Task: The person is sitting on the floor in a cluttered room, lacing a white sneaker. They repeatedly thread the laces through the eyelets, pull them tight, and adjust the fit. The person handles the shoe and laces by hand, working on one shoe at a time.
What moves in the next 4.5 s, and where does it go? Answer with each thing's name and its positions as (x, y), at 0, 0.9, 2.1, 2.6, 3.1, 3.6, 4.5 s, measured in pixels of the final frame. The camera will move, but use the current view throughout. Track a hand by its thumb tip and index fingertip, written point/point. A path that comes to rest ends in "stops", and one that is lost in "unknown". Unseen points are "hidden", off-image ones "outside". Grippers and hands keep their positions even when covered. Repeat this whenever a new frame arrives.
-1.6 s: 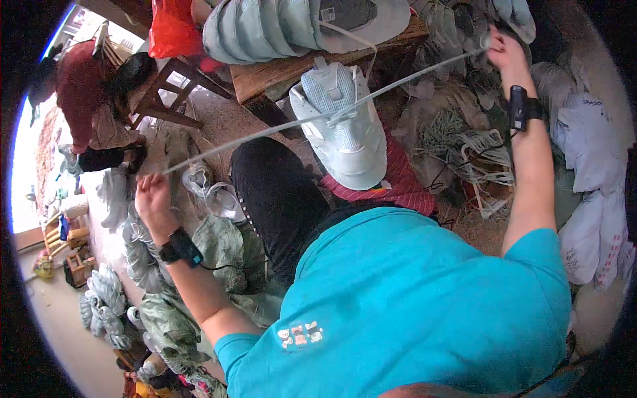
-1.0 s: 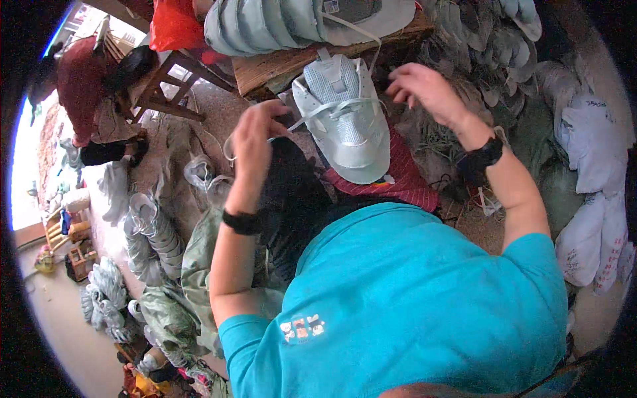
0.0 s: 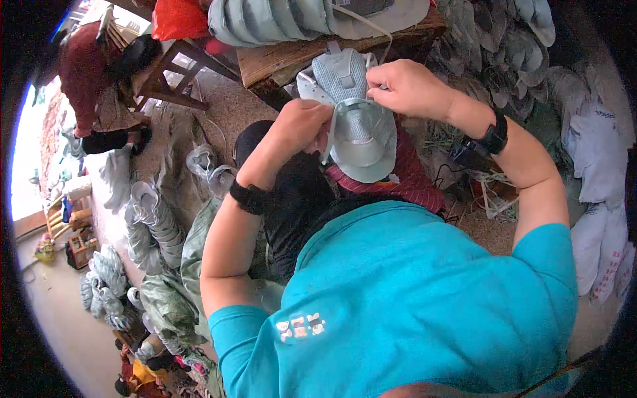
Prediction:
pale blue-white shoelace: (351, 102) (350, 104) (366, 100) (360, 94) (350, 96) stops
left hand: (329, 108)/(328, 130) (316, 115)/(323, 96) (353, 96)/(350, 90) (333, 72)/(335, 74) (312, 102)/(307, 100) (315, 107)/(311, 100) (324, 108)/(319, 101)
right hand: (374, 94)/(381, 90) (387, 100)/(366, 84) (371, 91)/(375, 79) (343, 49)/(347, 62) (310, 25)/(309, 41) unknown

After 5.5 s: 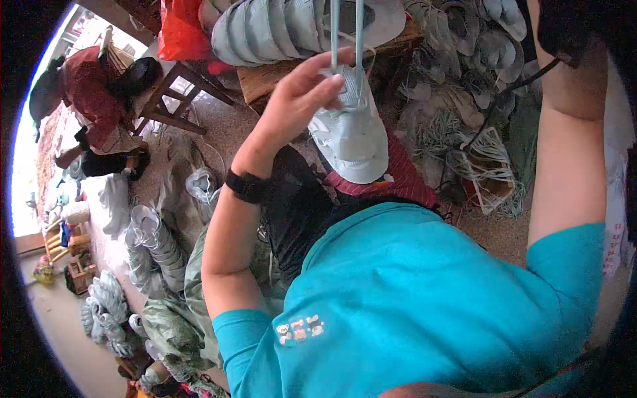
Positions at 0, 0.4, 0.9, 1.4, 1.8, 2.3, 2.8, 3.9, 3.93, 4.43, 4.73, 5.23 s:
pale blue-white shoelace: (348, 90) (341, 97) (335, 100) (328, 97) (318, 76) (335, 108) (337, 111) (337, 114) (337, 114) (338, 110) stops
left hand: (333, 76)/(340, 62) (314, 53)/(332, 60) (301, 65)/(319, 70) (281, 73)/(303, 76) (249, 48)/(270, 45) (167, 162)/(168, 169) (215, 144)/(219, 135) (312, 114)/(303, 121) (312, 115)/(302, 121) (308, 112)/(304, 99) (315, 108)/(305, 109) (302, 55)/(313, 59)
right hand: (498, 13)/(496, 15) (371, 79)/(372, 76) (361, 112)/(359, 103) (351, 94)/(357, 95) (326, 79)/(317, 88) (458, 32)/(453, 32) (433, 71)/(424, 68) (365, 95)/(350, 80) (366, 94)/(351, 80) (369, 96)/(361, 82) (352, 94)/(360, 90) (355, 90)/(363, 90)

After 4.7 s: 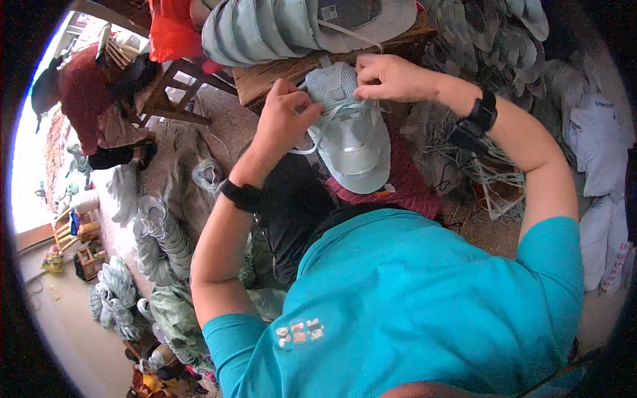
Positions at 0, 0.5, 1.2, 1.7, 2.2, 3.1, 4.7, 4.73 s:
left hand: (318, 109)/(308, 109) (292, 66)/(308, 67) (294, 101)/(304, 100) (321, 113)/(313, 104) (326, 105)/(318, 99) (287, 114)/(291, 107) (325, 106)/(319, 93) (325, 106)/(319, 92)
right hand: (359, 96)/(368, 90) (363, 91)/(372, 91) (347, 83)/(342, 79) (345, 95)/(343, 90) (343, 88)/(328, 75) (334, 93)/(317, 81) (346, 99)/(344, 88) (352, 99)/(349, 88)

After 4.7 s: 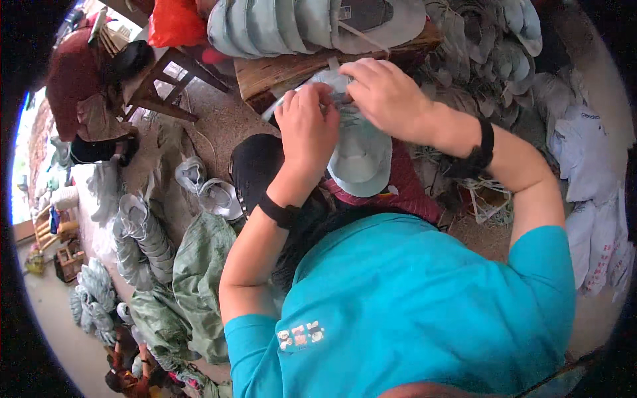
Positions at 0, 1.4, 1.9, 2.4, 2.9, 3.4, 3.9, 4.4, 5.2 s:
pale blue-white shoelace: (347, 114) (352, 113) (352, 114) (349, 107) (353, 102) (346, 111) (342, 107) (341, 109) (345, 112)
left hand: (330, 104)/(326, 89) (333, 104)/(328, 101) (331, 129)/(323, 128) (327, 134)/(323, 127) (307, 103)/(302, 90) (310, 90)/(307, 91) (196, 122)/(193, 119) (223, 138)/(221, 134) (169, 166)/(176, 163)
right hand: (359, 99)/(358, 88) (358, 95)/(357, 87) (377, 44)/(370, 51) (479, 17)/(488, 25) (523, 15)/(524, 15) (367, 113)/(368, 109) (365, 88)/(367, 82) (359, 88)/(360, 83) (481, 81)/(477, 77)

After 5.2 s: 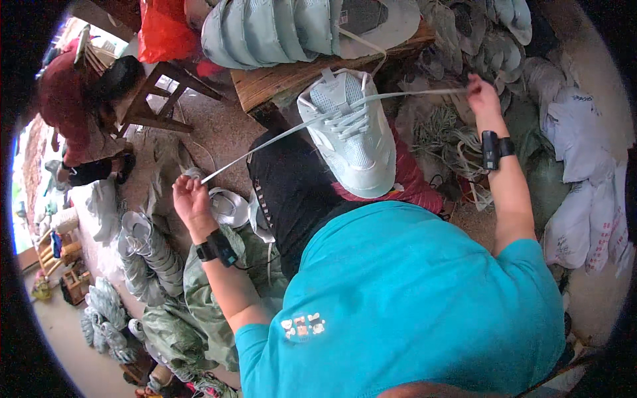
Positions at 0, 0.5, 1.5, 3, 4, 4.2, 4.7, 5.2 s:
pale blue-white shoelace: (344, 115) (344, 118) (347, 117) (346, 118) (338, 126) (335, 126) (347, 113) (347, 114)
left hand: (171, 183)/(178, 179) (299, 123)/(303, 121) (313, 117)/(305, 117) (300, 61)/(305, 64) (306, 68)/(327, 70) (289, 71)/(312, 68) (268, 110)/(280, 115) (304, 122)/(300, 129)
right hand: (473, 74)/(469, 70) (379, 96)/(374, 96) (376, 95)/(372, 84) (331, 72)/(326, 81) (330, 99)/(321, 83) (320, 111)/(306, 114) (378, 84)/(371, 92) (387, 83)/(375, 75)

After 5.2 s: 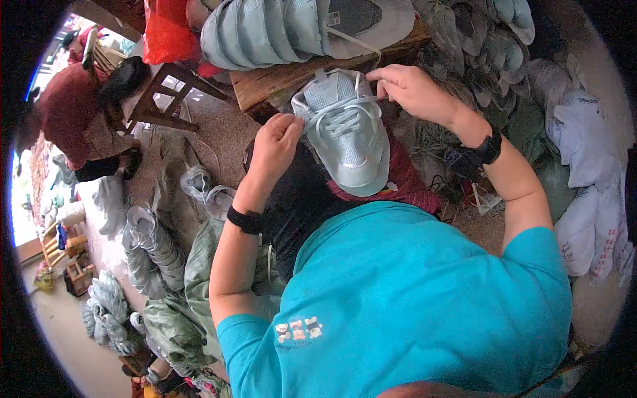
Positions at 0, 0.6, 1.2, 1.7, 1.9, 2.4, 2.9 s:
left hand: (299, 121)/(296, 129) (302, 118)/(302, 131) (298, 117)/(301, 131) (298, 110)/(298, 122) (304, 113)/(299, 123) (295, 119)/(298, 101) (311, 110)/(310, 99)
right hand: (381, 82)/(369, 75) (365, 87)/(354, 76) (366, 70)/(356, 65) (380, 73)/(370, 67) (372, 79)/(365, 75) (358, 85)/(351, 77) (364, 81)/(360, 78)

